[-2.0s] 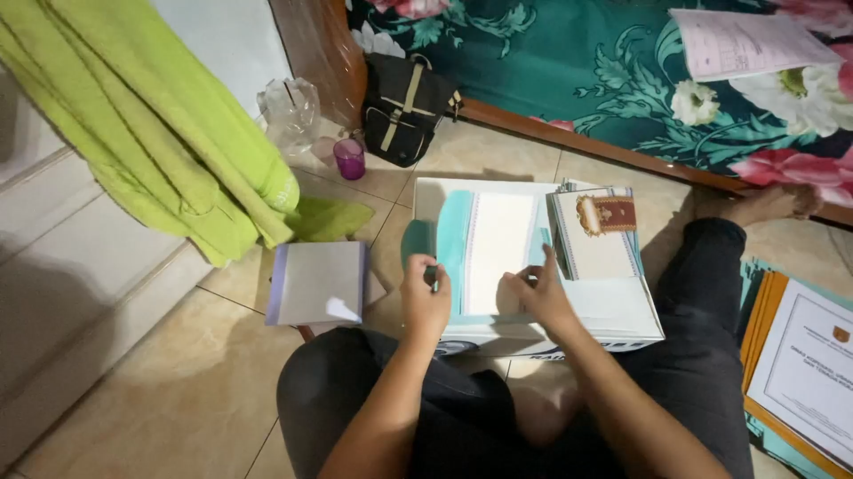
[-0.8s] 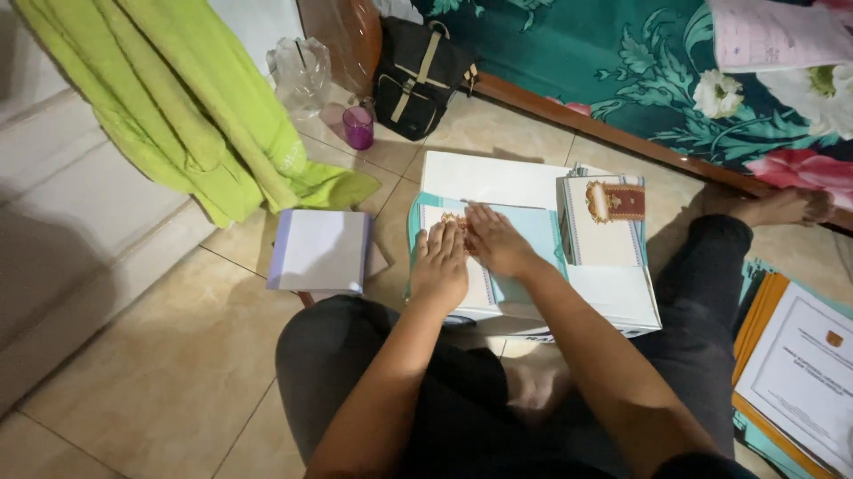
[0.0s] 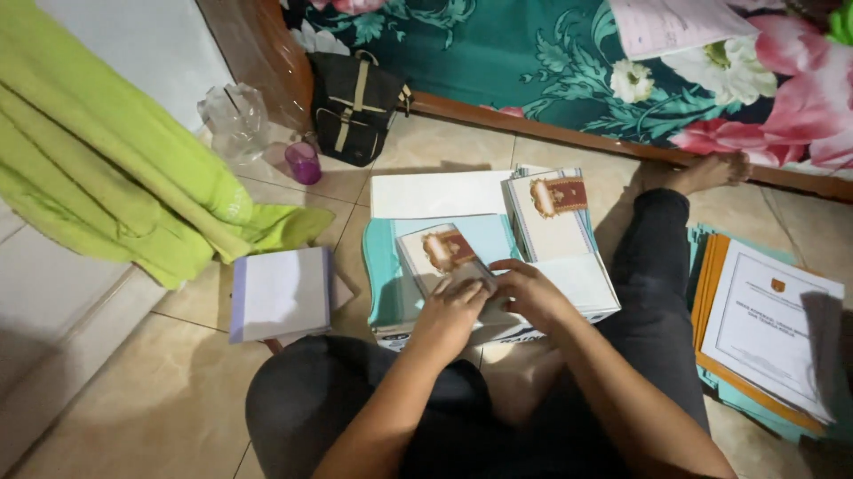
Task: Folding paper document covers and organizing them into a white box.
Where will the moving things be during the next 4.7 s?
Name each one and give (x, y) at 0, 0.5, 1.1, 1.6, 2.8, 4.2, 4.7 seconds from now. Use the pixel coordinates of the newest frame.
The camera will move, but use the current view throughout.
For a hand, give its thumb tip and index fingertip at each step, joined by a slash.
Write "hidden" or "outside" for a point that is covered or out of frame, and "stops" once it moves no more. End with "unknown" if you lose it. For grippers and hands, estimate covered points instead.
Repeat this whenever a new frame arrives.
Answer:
teal and cream paper cover: (449, 266) (547, 220) stops
teal and cream paper cover: (482, 239) (482, 239) (482, 239) (419, 278) (381, 290) (405, 283) (417, 270)
left hand: (475, 305)/(488, 293) (472, 305)/(465, 280) (471, 305)/(457, 276) (464, 303)/(458, 283) (421, 283)/(416, 244) (382, 278)/(357, 253) (388, 273)/(376, 266)
right hand: (496, 279)/(489, 263) (571, 242)/(575, 227) (500, 289)/(522, 264) (515, 287)/(516, 263) (447, 332)/(439, 313) (441, 276)/(455, 271) (445, 279)/(467, 257)

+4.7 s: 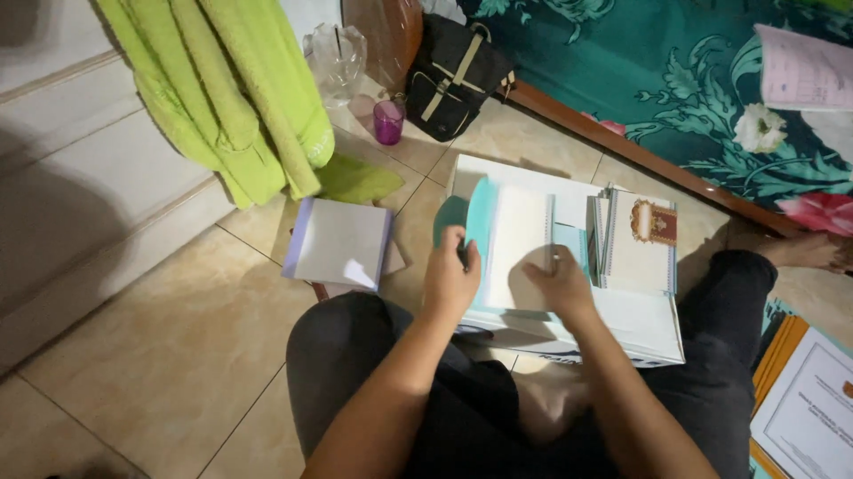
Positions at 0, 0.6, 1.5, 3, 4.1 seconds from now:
teal and cream paper cover: (513, 247) (467, 264) (475, 254) (646, 244) (646, 244)
teal and cream paper cover: (568, 239) (568, 239) (568, 239) (560, 253) (518, 254)
left hand: (474, 244)/(464, 234) (426, 228)/(426, 209) (454, 244)/(430, 230) (541, 299)/(540, 267) (490, 225)/(488, 210)
right hand: (523, 267)/(548, 253) (486, 303)/(485, 281) (496, 330)/(498, 290) (587, 289)/(596, 269) (515, 315)/(522, 284)

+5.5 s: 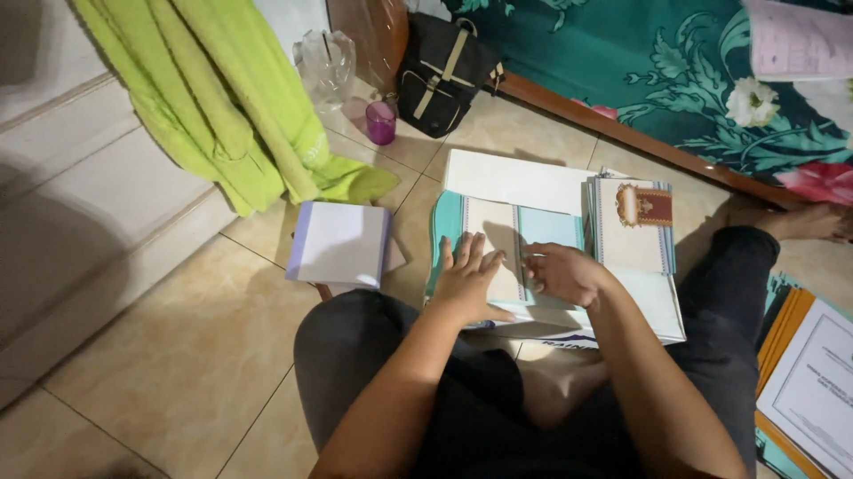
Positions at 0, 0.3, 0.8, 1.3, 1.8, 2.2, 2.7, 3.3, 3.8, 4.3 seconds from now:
teal and cream paper cover: (490, 250) (486, 247) (554, 254) (539, 252) (548, 261) (522, 261) (524, 261) stops
left hand: (518, 316)/(499, 252) (499, 290)/(495, 270) (516, 299)/(523, 272) (523, 287)/(521, 272) (518, 286)/(523, 263) (481, 268)/(475, 246) (501, 281)/(496, 254) (494, 279)/(489, 253) (489, 279)/(488, 255) (503, 288)/(496, 256)
right hand: (535, 244)/(522, 250) (537, 256)/(525, 257) (587, 258)/(586, 251) (577, 228)/(571, 245) (587, 273)/(590, 251) (558, 281)/(565, 253) (559, 281)/(560, 261) (566, 287)/(563, 268) (565, 283)/(565, 265) (560, 287)/(567, 259)

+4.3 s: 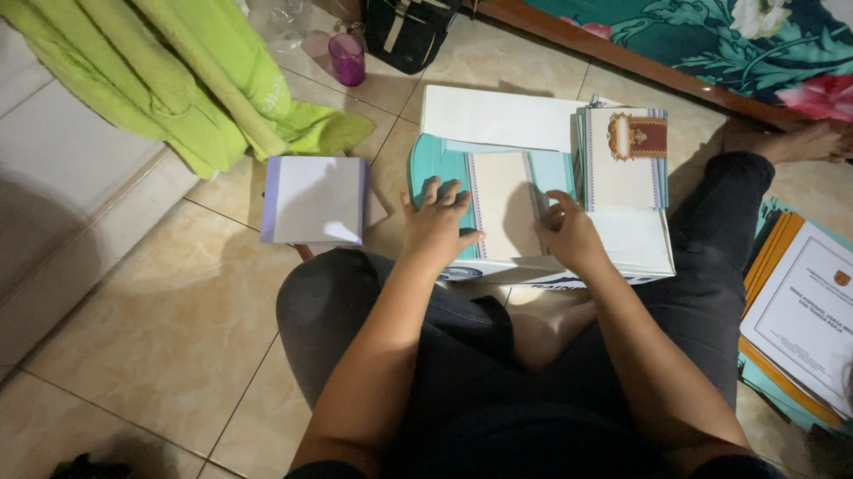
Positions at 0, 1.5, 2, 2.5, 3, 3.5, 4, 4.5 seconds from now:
teal and cream paper cover: (504, 205) (498, 204) (499, 202) (501, 202) (504, 198) (503, 198) (509, 189) (464, 182)
left hand: (478, 232)/(470, 198) (477, 227)/(473, 200) (477, 226)/(472, 199) (477, 224)/(472, 198) (481, 221)/(474, 194) (475, 224)/(465, 197) (484, 225)/(481, 225) (473, 232)/(480, 216)
right hand: (538, 228)/(546, 197) (491, 192)/(505, 164) (508, 191)/(526, 168) (524, 278)/(535, 235) (508, 165)/(521, 141) (521, 200)/(557, 172) (535, 188)/(509, 189) (478, 206)/(475, 194)

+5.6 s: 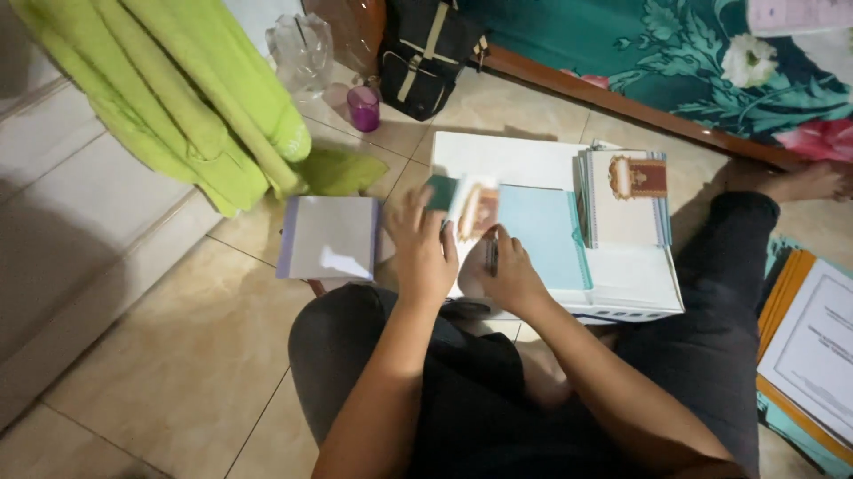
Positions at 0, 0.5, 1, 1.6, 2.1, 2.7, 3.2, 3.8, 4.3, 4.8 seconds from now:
teal and cream paper cover: (469, 233) (622, 198) (613, 206) stops
teal and cream paper cover: (526, 233) (526, 233) (526, 233) (496, 226) (489, 220) (473, 232) (469, 237) (470, 209) (470, 237) (449, 238)
left hand: (451, 225)/(446, 221) (512, 259)/(515, 245) (513, 268)/(514, 245) (521, 279)/(515, 248) (488, 238)/(493, 222) (483, 246)/(481, 219) (467, 267)/(476, 224) (442, 216)/(438, 211) (482, 255)/(478, 242) (462, 239)/(455, 211)
right hand: (476, 270)/(500, 230) (643, 205)/(649, 198) (548, 259)/(581, 241) (575, 245)/(579, 223) (503, 280)/(505, 250) (489, 220)/(495, 186) (502, 260)/(518, 239) (492, 234)/(507, 222) (490, 230)/(490, 249) (464, 265)/(468, 232)

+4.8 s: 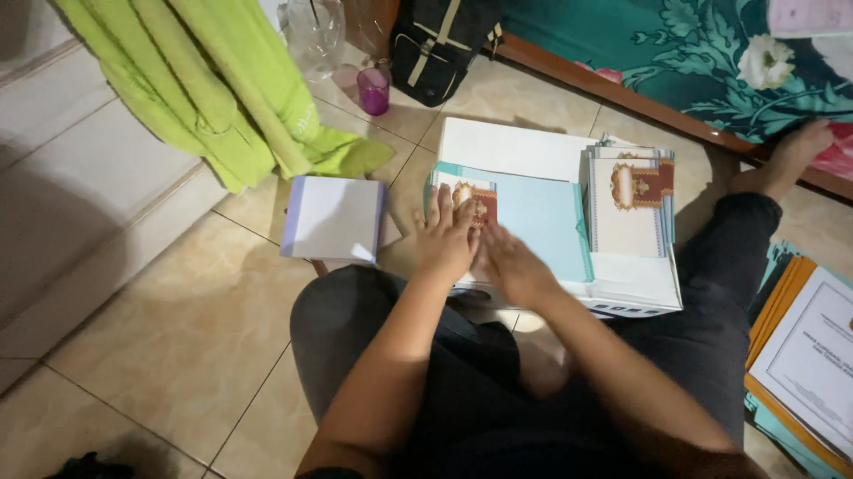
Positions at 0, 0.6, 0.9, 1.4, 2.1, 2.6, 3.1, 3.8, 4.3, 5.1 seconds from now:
teal and cream paper cover: (464, 229) (467, 224) (485, 210) (636, 208) stops
teal and cream paper cover: (533, 222) (533, 222) (533, 222) (533, 222) (518, 211) (466, 207) (471, 213) (503, 214) (535, 201) (480, 224)
left hand: (476, 232)/(470, 203) (453, 215)/(430, 193) (459, 210)/(454, 200) (519, 250)/(528, 227) (516, 247)/(516, 243) (495, 235)/(498, 206) (492, 230)/(487, 204) (451, 207)/(427, 195) (471, 219)/(473, 205) (505, 219)/(510, 183)
right hand: (477, 257)/(482, 225) (481, 296)/(490, 260) (492, 279)/(488, 252) (664, 233)/(672, 208) (559, 250)/(568, 211) (499, 270)/(499, 240) (500, 260)/(504, 221) (523, 248)/(525, 234) (531, 237)/(544, 229) (502, 281)/(512, 246)

